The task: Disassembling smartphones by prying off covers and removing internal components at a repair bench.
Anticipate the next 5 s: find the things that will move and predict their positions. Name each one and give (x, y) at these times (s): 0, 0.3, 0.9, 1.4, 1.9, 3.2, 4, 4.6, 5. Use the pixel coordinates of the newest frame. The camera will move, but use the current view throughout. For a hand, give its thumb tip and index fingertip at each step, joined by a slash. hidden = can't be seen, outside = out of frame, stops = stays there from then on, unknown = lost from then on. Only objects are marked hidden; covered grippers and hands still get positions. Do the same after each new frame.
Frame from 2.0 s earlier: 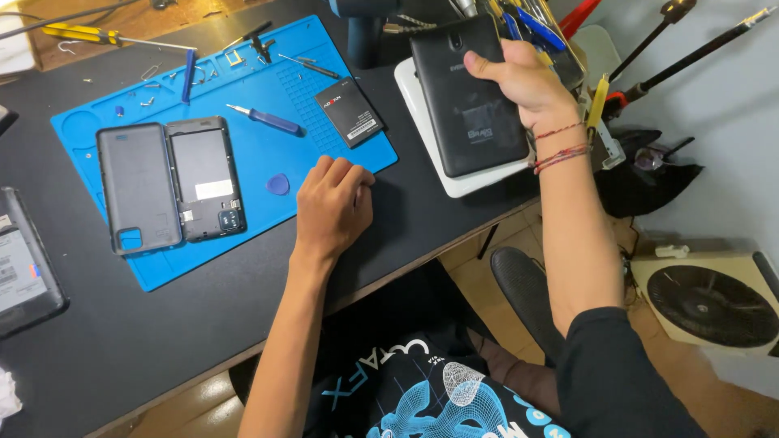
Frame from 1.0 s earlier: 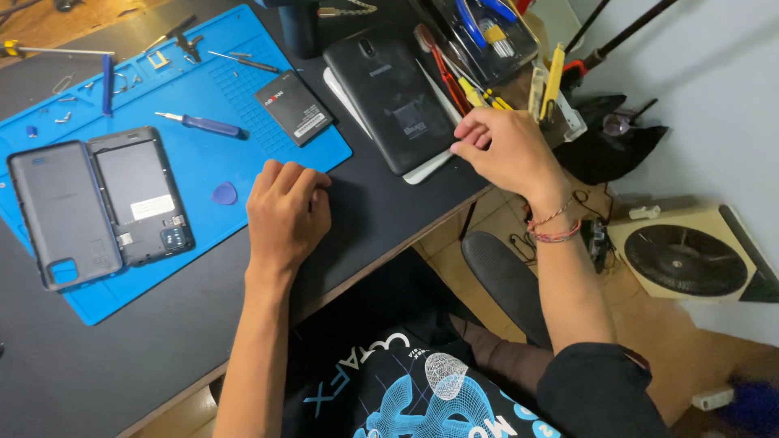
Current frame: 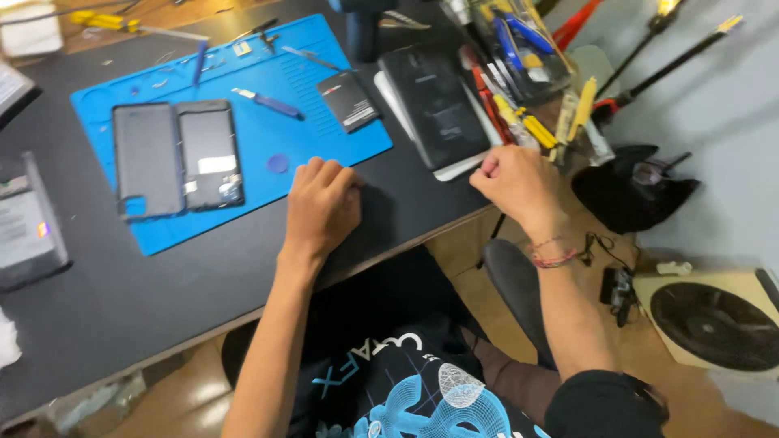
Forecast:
black Samsung tablet: (433, 107) (433, 107) (433, 107) (433, 107) (433, 107) (433, 107) (439, 124) (463, 143) (469, 147)
dark grey handheld air blower: (363, 17) (363, 17) (363, 17) (363, 17) outside outside stops
left hand: (344, 182)/(354, 188) (322, 184)/(333, 190) (318, 170)/(328, 175) (330, 167)/(339, 170) stops
right hand: (478, 176)/(488, 180) (368, 146)/(381, 145) (272, 38)/(259, 21) outside outside outside (381, 81)/(371, 64) (392, 100)/(382, 71) (391, 101)/(383, 73)

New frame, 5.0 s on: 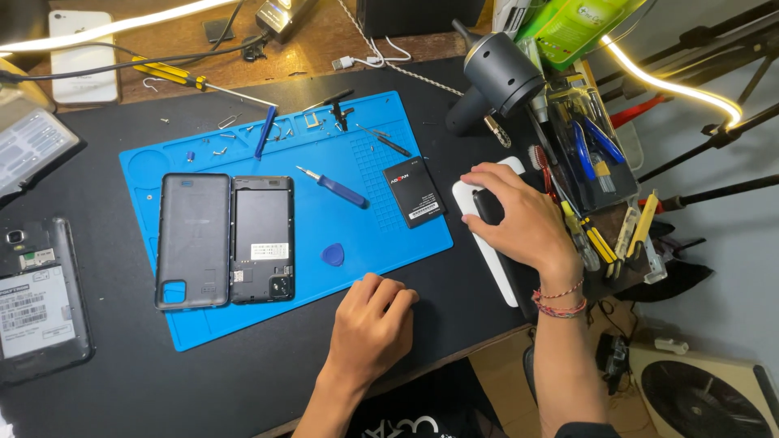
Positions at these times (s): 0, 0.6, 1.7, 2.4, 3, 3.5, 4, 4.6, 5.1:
tiny thin phone button strip: hidden hidden (295, 205) (259, 246) (270, 244) (273, 241) (268, 240) (275, 230) (275, 235)
left hand: (396, 292)/(407, 301) (396, 292)/(405, 303) (224, 239)/(241, 238) (237, 241)/(240, 234) (258, 240)/(257, 234) (263, 243)/(259, 238) (253, 242)/(246, 245) (167, 225)/(163, 223) (140, 233)/(125, 214)
right hand: (469, 217)/(463, 184) (434, 136)/(440, 140) (295, 207)/(291, 216) (274, 242)/(274, 248) (279, 240)/(271, 251) (282, 237)/(271, 248) (279, 237)/(273, 243) stops

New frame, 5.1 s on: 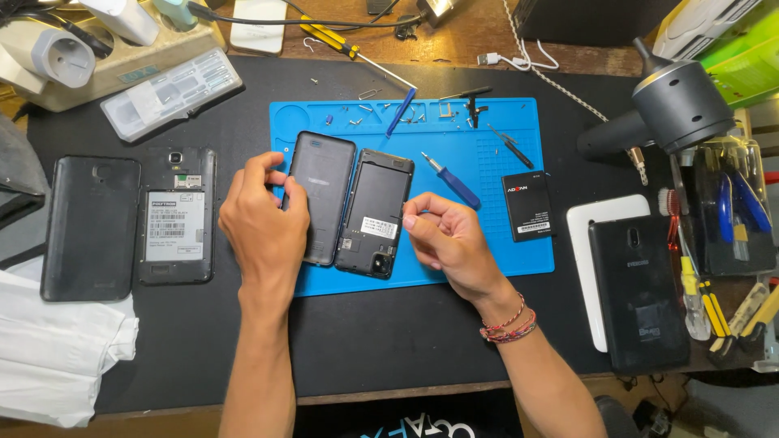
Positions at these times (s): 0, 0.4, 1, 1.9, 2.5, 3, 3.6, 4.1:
dark blue phone back cover: (319, 198) (314, 167) (363, 177) (378, 178) (378, 176) (381, 180) stops
tiny thin phone button strip: (405, 217) (408, 216) (392, 232) (407, 215) (409, 215) (408, 217) hidden hidden
left hand: (286, 183)/(280, 163) (284, 173)/(267, 147) (333, 176)/(327, 152) (363, 201)/(355, 175) (362, 204)/(355, 179) (364, 208)/(362, 185) stops
right hand: (405, 218)/(404, 221) (410, 218)/(411, 222) (401, 236)/(404, 237) (413, 213)/(414, 215) (418, 214)/(419, 215) (420, 217)/(418, 219) (412, 226)/(411, 228) (413, 224)/(410, 225)

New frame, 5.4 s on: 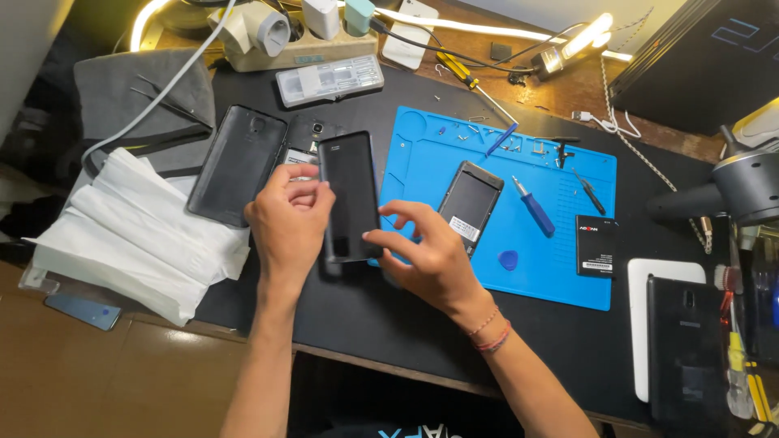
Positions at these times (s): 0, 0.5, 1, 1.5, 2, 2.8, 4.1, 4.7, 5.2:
dark blue phone back cover: (351, 197) (306, 208) stops
black phone battery: (596, 247) (596, 247) (596, 247) (596, 247) (596, 247) (596, 247) (591, 242) (708, 251) (655, 262)
left hand: (324, 187)/(317, 177) (275, 196)/(272, 191) (337, 210)/(342, 199) (494, 230)/(502, 187) (497, 217)/(507, 194) (501, 221)/(503, 203) (488, 220)/(488, 210) (488, 219)/(487, 211) (485, 221)/(484, 214)
right hand: (382, 238)/(369, 238) (327, 242)/(314, 246) (375, 244)/(362, 230) (546, 208)/(553, 191) (543, 213)/(546, 198) (555, 216)/(563, 193) (589, 248)/(615, 218) (736, 239)/(774, 224) (681, 248)/(700, 234)

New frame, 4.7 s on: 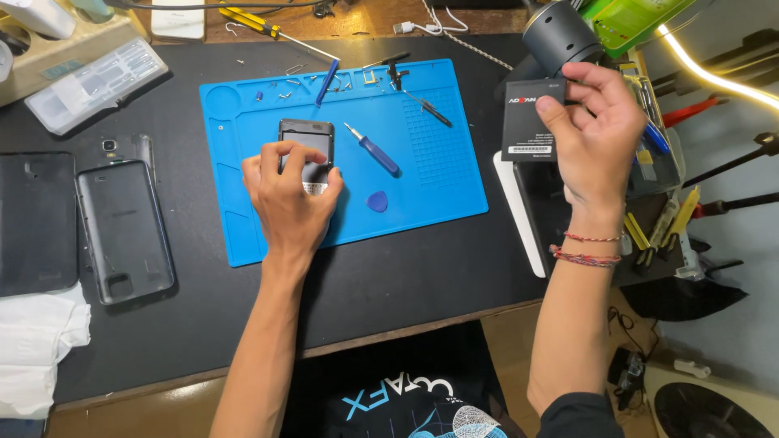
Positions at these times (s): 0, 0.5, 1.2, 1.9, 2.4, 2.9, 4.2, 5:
opened black smartphone: (306, 170) (307, 171) (301, 197) stops
black phone battery: (533, 120) (507, 149) (506, 138) stops
blue silicone repair mat: (341, 161) (341, 161) (341, 161) (350, 165) (351, 164) (346, 173) (344, 183) (348, 180)
left hand: (329, 169)/(320, 163) (331, 173)/(319, 167) (268, 181)/(243, 163) (239, 186)/(219, 152) (233, 175)/(225, 148) (221, 184)/(218, 162) (210, 198)/(222, 190) (206, 191)/(225, 202)
right hand: (541, 100)/(565, 72) (518, 127)/(528, 106) (459, 159)/(464, 143) (462, 154)/(467, 126) (474, 152)/(475, 116) (471, 160)/(474, 126) (466, 178)/(465, 141) (467, 177)/(474, 139)

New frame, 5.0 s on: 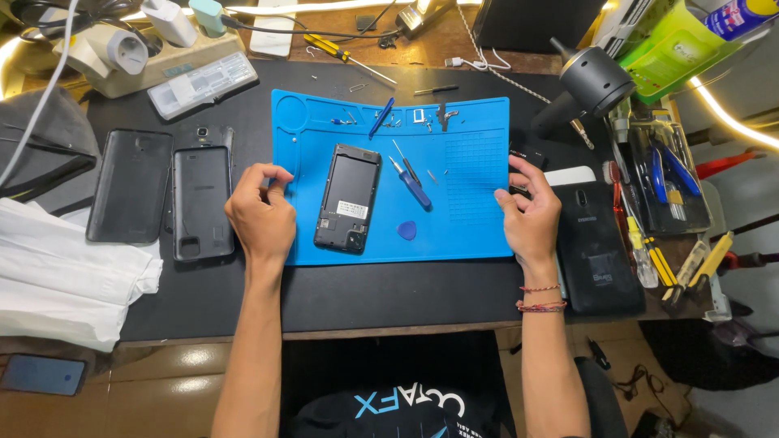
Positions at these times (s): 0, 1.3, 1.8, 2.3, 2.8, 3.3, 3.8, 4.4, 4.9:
dark blue phone back cover: (202, 203) (202, 203) (202, 203) (202, 203) (202, 203) (202, 203) (196, 208) (200, 194) (408, 162)
blue silicone repair mat: (392, 183) (209, 138) (329, 130) (405, 125) (404, 181) (384, 190) stops
right hand: (499, 191)/(509, 157) (368, 77)/(392, 79) unknown

